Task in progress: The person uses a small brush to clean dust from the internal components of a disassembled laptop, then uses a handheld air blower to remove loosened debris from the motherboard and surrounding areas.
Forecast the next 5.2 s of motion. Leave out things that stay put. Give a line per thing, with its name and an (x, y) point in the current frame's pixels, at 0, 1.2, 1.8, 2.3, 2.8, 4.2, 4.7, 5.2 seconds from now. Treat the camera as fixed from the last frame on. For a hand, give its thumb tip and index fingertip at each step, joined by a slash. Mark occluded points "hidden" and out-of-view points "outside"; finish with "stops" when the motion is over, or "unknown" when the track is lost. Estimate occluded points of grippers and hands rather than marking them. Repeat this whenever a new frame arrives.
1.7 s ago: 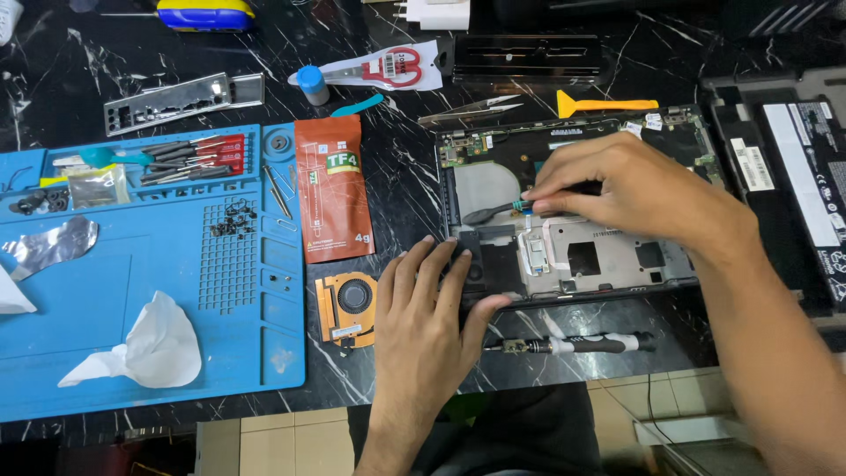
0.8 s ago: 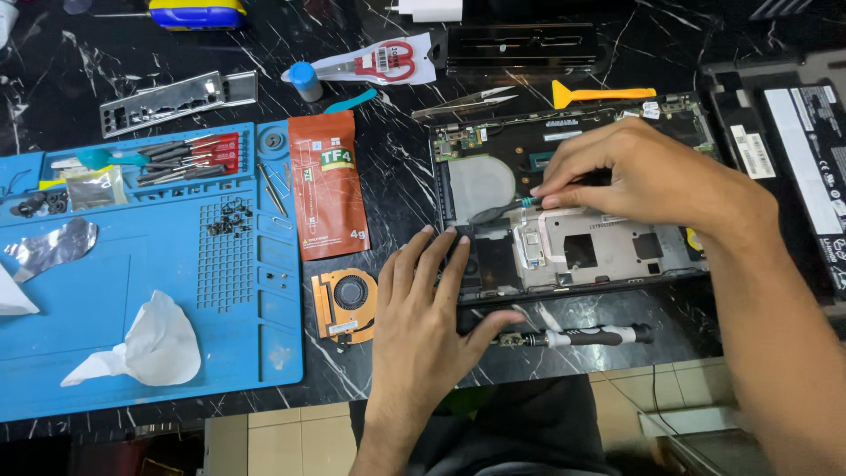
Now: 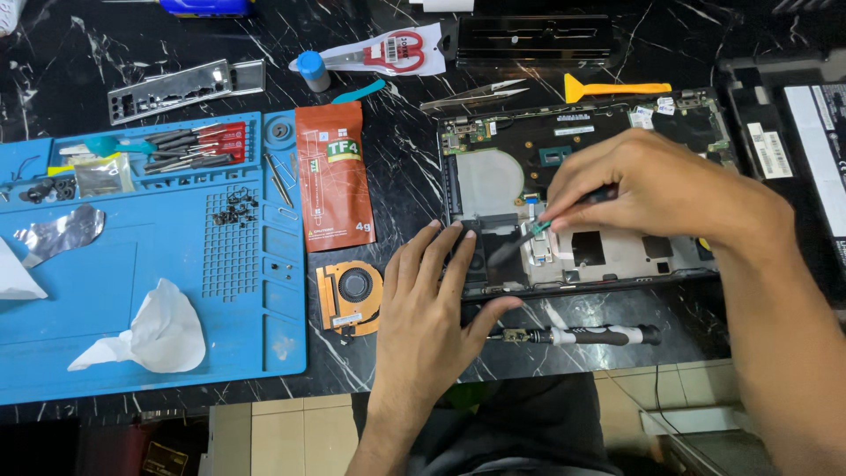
right hand: (558, 235)/(539, 222) (556, 238)/(534, 226) (566, 227)/(556, 213) (566, 237)/(555, 232) (572, 248)/(559, 245) (567, 255)/(553, 253) (567, 233)/(548, 216) (572, 234)/(555, 218)

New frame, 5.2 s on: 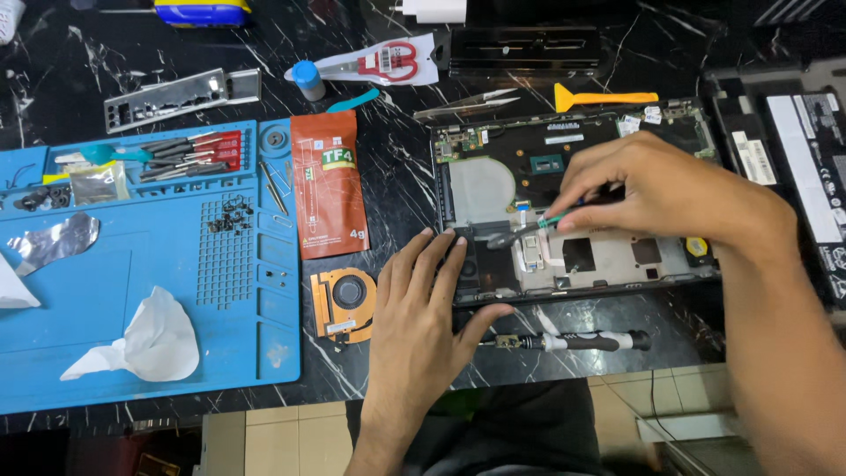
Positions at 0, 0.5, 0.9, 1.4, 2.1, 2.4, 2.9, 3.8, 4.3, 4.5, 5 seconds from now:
right hand: (564, 239)/(547, 223) (561, 236)/(546, 224) (569, 267)/(554, 265) (567, 261)/(555, 257) (558, 216)/(540, 199) (549, 187)/(542, 171) (541, 180)/(531, 163) (519, 177)/(515, 162) (551, 177)/(547, 161) (564, 191)/(555, 175) (565, 189)/(554, 174)

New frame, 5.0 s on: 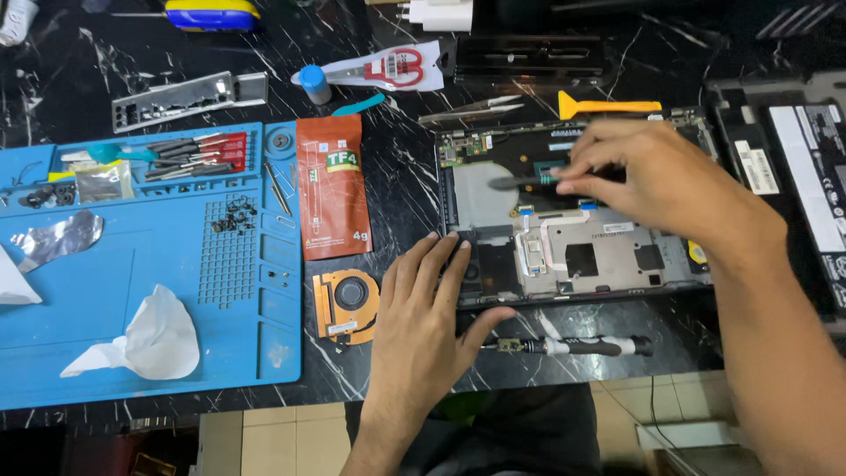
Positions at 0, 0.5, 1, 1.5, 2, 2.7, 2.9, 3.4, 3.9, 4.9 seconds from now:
right hand: (567, 198)/(557, 183) (556, 194)/(549, 180) (555, 206)/(542, 197) (554, 218)/(539, 206) (553, 217)/(537, 207) (547, 199)/(537, 188) (524, 199)/(518, 191) (548, 203)/(539, 189) (533, 194)/(527, 181) (554, 201)/(546, 186)

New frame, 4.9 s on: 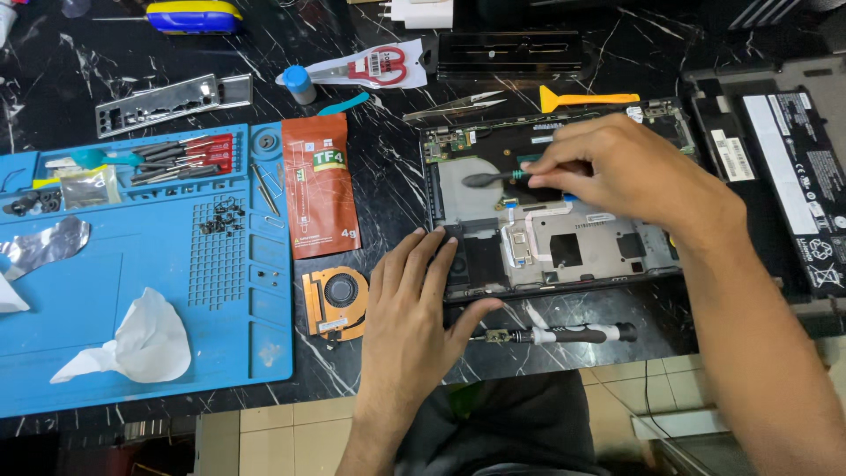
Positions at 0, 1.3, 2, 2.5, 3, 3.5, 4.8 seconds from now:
left hand: (502, 301)/(453, 243) (501, 305)/(459, 252) (521, 287)/(527, 267) (495, 287)/(521, 269) (458, 296)/(513, 259) (457, 301)/(508, 258) (463, 295)/(508, 259)
right hand: (536, 191)/(529, 177) (659, 266)/(660, 233) (648, 310)/(646, 293) (656, 291)/(658, 278) (659, 279)/(660, 266) (642, 278)/(644, 256) (639, 278)/(641, 263)

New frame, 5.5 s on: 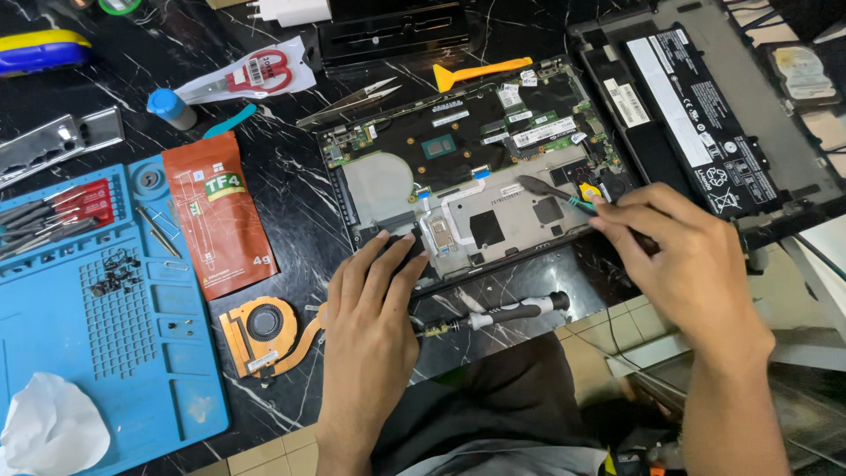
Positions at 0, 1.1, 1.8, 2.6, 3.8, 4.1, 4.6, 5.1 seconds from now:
left hand: (388, 299)/(422, 257) (386, 299)/(421, 256) (389, 297)/(420, 257) (389, 298)/(421, 258) (391, 293)/(422, 257) (399, 291)/(422, 257) (411, 287)/(424, 258) (461, 278)/(460, 247)
right hand: (597, 223)/(599, 214) (562, 257)/(559, 241) (564, 268)/(559, 246) (550, 279)/(542, 265) (613, 253)/(606, 228) (605, 263)/(597, 239) (608, 271)/(599, 249) (616, 276)/(608, 252)

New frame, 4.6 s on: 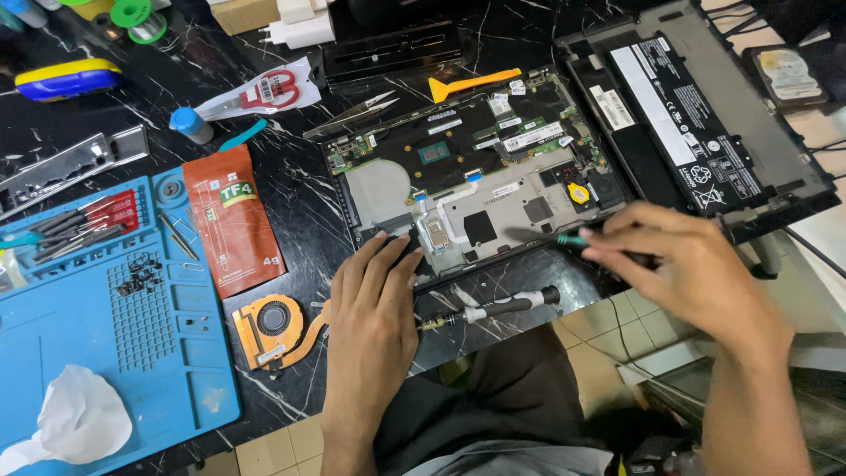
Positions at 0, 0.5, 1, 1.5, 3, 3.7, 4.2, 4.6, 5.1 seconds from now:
left hand: (407, 280)/(419, 252) (453, 270)/(452, 242) (532, 322)/(499, 279) (525, 321)/(501, 279) stops
right hand: (596, 264)/(587, 244) (603, 268)/(595, 246) (619, 256)/(617, 237) (609, 255)/(609, 233) (576, 228)/(577, 211) (566, 237)/(567, 223) (570, 224)/(569, 213) (564, 215)/(566, 204) (574, 209)/(571, 202)

